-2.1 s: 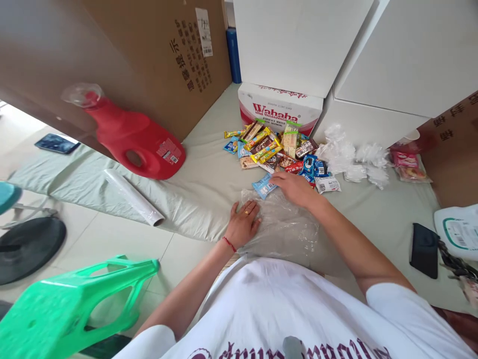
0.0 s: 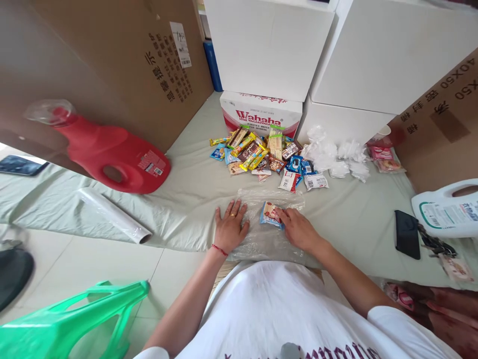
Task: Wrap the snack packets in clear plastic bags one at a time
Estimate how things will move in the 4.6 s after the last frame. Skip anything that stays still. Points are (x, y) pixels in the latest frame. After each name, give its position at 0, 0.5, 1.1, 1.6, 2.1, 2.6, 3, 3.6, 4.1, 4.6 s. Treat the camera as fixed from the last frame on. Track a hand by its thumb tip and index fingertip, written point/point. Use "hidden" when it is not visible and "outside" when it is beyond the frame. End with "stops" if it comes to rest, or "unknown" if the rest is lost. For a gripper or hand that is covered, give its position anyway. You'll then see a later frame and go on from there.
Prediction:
light blue snack packet: (267, 216) (264, 213) (256, 222) (255, 223) (265, 221) (265, 221) (265, 221) (264, 218) (259, 219) (264, 221)
small red and cream snack packet: (272, 211) (272, 214) (265, 227) (265, 221) (279, 219) (280, 213) (262, 222) (265, 221) (259, 216) (266, 220)
clear plastic bag: (270, 231) (269, 231) (269, 235) (269, 234) (269, 229) (268, 233) (267, 228) (268, 213) (264, 213) (271, 212)
left hand: (246, 221)/(247, 205) (247, 221)/(247, 205) (247, 222)/(246, 206) (245, 222)/(243, 206) (240, 263)/(249, 244) (237, 256)/(243, 255) (241, 249)/(244, 249) (253, 208)/(252, 219) (229, 206)/(230, 210) (260, 219)/(268, 215)
right hand: (285, 224)/(275, 210) (272, 223)/(268, 204) (267, 235)/(259, 211) (261, 230)/(260, 213) (292, 264)/(288, 255) (288, 219)/(283, 213) (271, 226)/(265, 220) (273, 237)/(266, 220) (265, 218)/(267, 226) (264, 214)/(265, 223)

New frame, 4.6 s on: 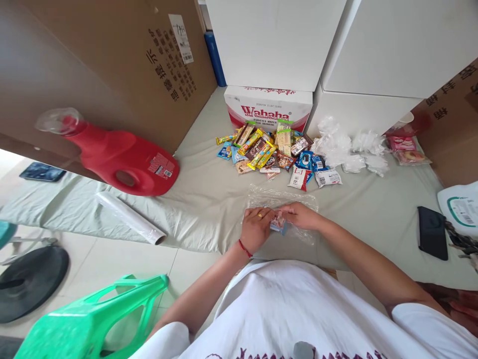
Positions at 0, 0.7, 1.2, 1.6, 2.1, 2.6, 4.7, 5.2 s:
light blue snack packet: (278, 225) (284, 227) (280, 226) (268, 226) (266, 223) (277, 221) (416, 149) (417, 154)
small red and cream snack packet: (278, 220) (284, 222) (283, 221) (272, 222) (272, 221) (279, 221) (416, 148) hidden
clear plastic bag: (282, 212) (284, 213) (281, 217) (271, 220) (268, 221) (277, 220) (416, 149) (417, 153)
clear plastic bag: (354, 164) (354, 164) (354, 164) (354, 164) (354, 164) (354, 164) (354, 164) (343, 158)
left hand: (271, 220)/(279, 215) (276, 222)/(281, 220) (275, 222)/(280, 220) (265, 218)/(270, 215) (249, 213)/(250, 214) (271, 219)/(275, 220) (238, 232)/(241, 230) (238, 232)/(241, 231)
right hand: (276, 215)/(277, 223) (281, 198)/(279, 190) (282, 208)/(277, 208) (280, 227)/(265, 217) (277, 229)/(266, 229) (287, 248)/(277, 242) (416, 137)/(415, 138) (338, 160)/(340, 155)

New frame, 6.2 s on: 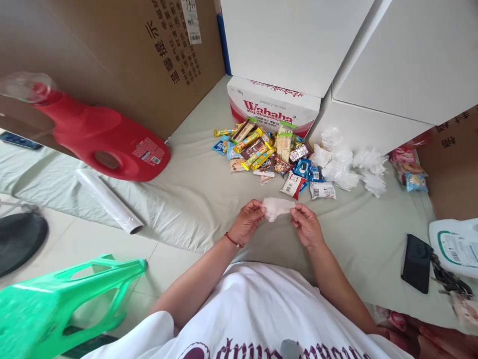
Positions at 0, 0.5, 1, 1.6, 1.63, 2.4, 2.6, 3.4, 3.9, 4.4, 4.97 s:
clear plastic bag: (278, 207) (276, 226) (279, 224) (280, 216) (278, 215) (280, 221) (280, 219) (261, 232) (290, 224) (267, 221) (255, 220)
left hand: (267, 210)/(262, 210) (275, 219)/(275, 217) (272, 219)/(268, 220) (265, 220)/(263, 207) (265, 220)/(263, 206) (244, 196)/(240, 202) (242, 199)/(239, 205) (212, 235)/(206, 231) (281, 222)/(276, 216) (238, 205)/(237, 209) (235, 201)/(236, 207)
right hand: (291, 210)/(292, 210) (291, 206)/(291, 208) (297, 219)/(293, 220) (288, 215)/(292, 202) (283, 216)/(288, 202) (321, 226)/(321, 227) (322, 221)/(317, 220) (268, 199)/(276, 201) (277, 197)/(282, 200) (289, 198)/(291, 197) (280, 236)/(278, 222)

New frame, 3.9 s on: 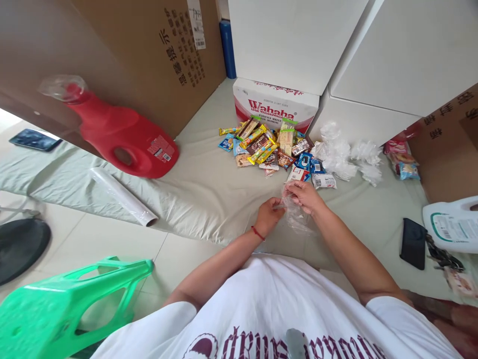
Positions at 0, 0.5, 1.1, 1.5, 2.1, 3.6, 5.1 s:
clear plastic bag: (297, 210) (274, 210) (263, 210) (267, 219) (273, 219) (270, 220) hidden
yellow snack bars: (261, 147) (261, 147) (261, 147) (261, 147) (261, 147) (261, 147) (250, 138)
left hand: (289, 209)/(283, 205) (247, 196)/(246, 200) (243, 193)/(244, 198) (241, 188)/(241, 195) unknown
right hand: (284, 186)/(288, 189) (294, 187)/(296, 187) (287, 222)/(285, 210) (306, 245)/(295, 244) (282, 193)/(279, 194) (252, 194)/(246, 187) (257, 144)/(251, 134)

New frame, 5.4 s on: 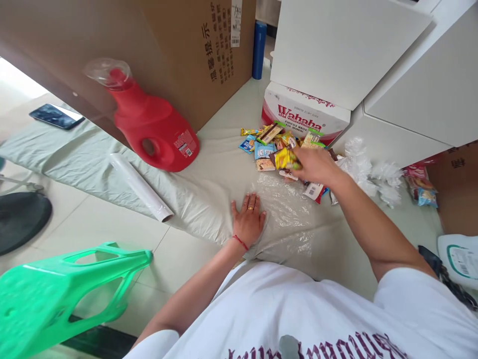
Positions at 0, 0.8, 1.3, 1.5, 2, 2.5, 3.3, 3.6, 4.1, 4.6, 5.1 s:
clear plastic bag: (285, 217) (278, 223) (275, 220) (277, 222) (274, 200) (270, 198) (275, 208) (270, 211) (290, 209) (286, 211) (300, 208)
yellow snack bars: (285, 158) (275, 211) (282, 211) (282, 211) (282, 211) (285, 210) (274, 208) (272, 211) (286, 208) (285, 211) (299, 208)
left hand: (263, 211)/(261, 197) (255, 214)/(254, 201) (247, 249)/(251, 230) (242, 245)/(245, 245) (242, 183)/(239, 177) (279, 214)/(286, 210) (265, 213)/(268, 215) (245, 196)/(243, 197) (279, 202)/(280, 207) (283, 207)/(275, 202) (298, 246)/(308, 243)
right hand: (291, 171)/(292, 159) (278, 219)/(274, 206) (302, 258)/(294, 260) (310, 242)/(304, 245) (309, 197)/(307, 195) (282, 186)/(279, 182) (284, 219)/(271, 215) (282, 220)/(273, 220) (285, 225)/(280, 225) (301, 217)/(299, 215) (308, 218)/(301, 216)

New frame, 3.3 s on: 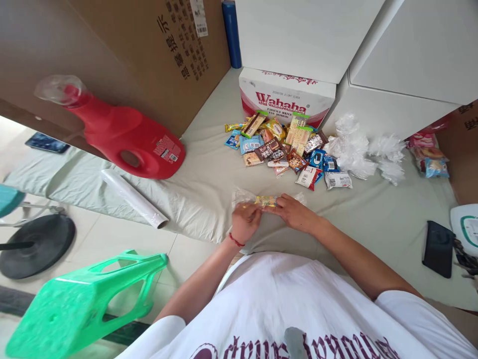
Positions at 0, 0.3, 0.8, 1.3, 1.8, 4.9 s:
clear plastic bag: (267, 201) (263, 205) (283, 201) (281, 203) (294, 199) (408, 143)
yellow snack bars: (267, 201) (265, 205) (278, 201) (277, 203) (290, 198) (402, 143)
left hand: (256, 208)/(261, 209) (234, 194)/(234, 195) (270, 196)/(272, 200) (274, 199)/(266, 196) (293, 237)/(303, 233) unknown
right hand: (277, 212)/(264, 209) (275, 213)/(267, 214) (277, 218)/(273, 218) (295, 207)/(294, 205) (299, 208)/(293, 207) (400, 147)/(400, 143)

